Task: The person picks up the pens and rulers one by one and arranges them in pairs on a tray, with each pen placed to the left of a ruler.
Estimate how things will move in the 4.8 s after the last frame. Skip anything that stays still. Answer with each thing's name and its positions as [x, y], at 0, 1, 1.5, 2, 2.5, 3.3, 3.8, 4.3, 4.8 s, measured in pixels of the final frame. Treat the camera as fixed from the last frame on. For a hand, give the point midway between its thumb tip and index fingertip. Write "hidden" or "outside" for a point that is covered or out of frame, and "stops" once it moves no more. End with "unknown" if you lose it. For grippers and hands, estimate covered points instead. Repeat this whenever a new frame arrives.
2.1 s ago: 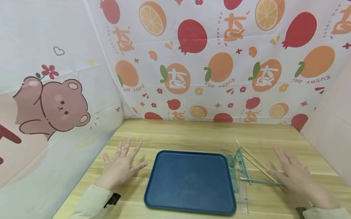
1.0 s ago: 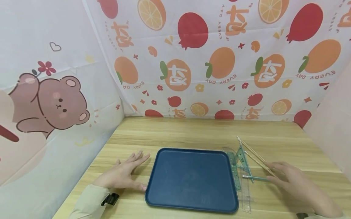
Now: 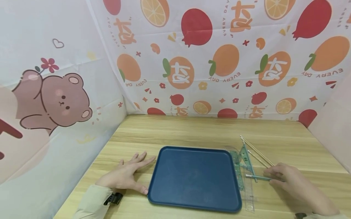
teal pencil with white eraser: [267, 179] [267, 180] [264, 173] [265, 169] [265, 166] [261, 162] [254, 162] [246, 159] [233, 161]
right hand: [258, 179] [260, 182] [257, 178] [256, 172] [254, 168] [247, 161] [239, 159] [232, 157] [219, 158]

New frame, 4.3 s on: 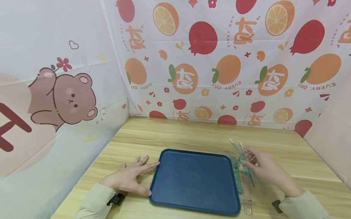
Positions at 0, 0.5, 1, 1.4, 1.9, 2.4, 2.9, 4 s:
teal pencil with white eraser: [246, 162] [233, 163] [220, 166] [213, 165] [204, 167] [198, 168] [190, 170] [178, 174]
right hand: [233, 160] [220, 161] [206, 161] [199, 160] [192, 160] [185, 161] [177, 163] [165, 167]

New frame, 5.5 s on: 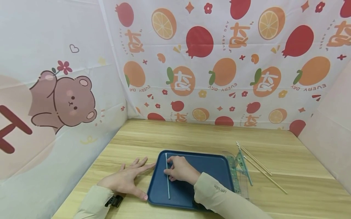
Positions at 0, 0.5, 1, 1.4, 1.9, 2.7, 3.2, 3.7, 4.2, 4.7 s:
teal pencil with white eraser: [168, 176] [163, 178] [159, 178] stops
right hand: [156, 168] [152, 169] [149, 169] [147, 169] [146, 172] [151, 178] [162, 182] [178, 180] [195, 165] [212, 152]

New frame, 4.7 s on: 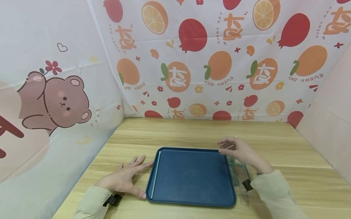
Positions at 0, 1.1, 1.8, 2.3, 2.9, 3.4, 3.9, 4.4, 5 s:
right hand: [209, 148] [222, 149] [221, 153] [220, 154] [221, 152] [224, 150] [225, 149] [227, 149] [229, 147]

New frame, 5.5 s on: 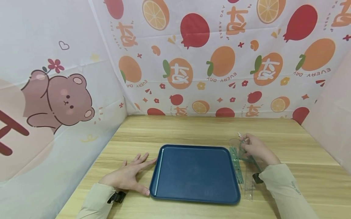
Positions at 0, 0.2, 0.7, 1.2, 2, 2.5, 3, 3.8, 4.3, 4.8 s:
clear plastic protractor: [236, 147] [236, 147] [236, 146] [235, 145] [233, 145] [228, 145] [223, 145] [214, 148] [207, 151] [201, 153]
right hand: [232, 143] [233, 143] [232, 142] [231, 141] [228, 139] [222, 140] [217, 141] [208, 143] [201, 145] [195, 147]

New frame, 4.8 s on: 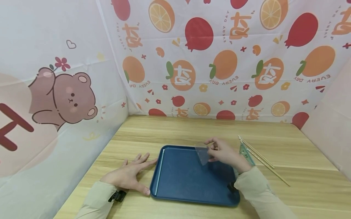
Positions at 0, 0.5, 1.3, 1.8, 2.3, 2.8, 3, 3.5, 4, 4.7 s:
clear plastic protractor: [202, 154] [193, 156] [184, 163] [180, 165] [177, 168] [174, 171] [173, 171] [170, 173] [168, 173] [166, 174]
right hand: [197, 148] [187, 151] [176, 157] [172, 160] [170, 163] [168, 167] [167, 168] [165, 169] [162, 172] [161, 173]

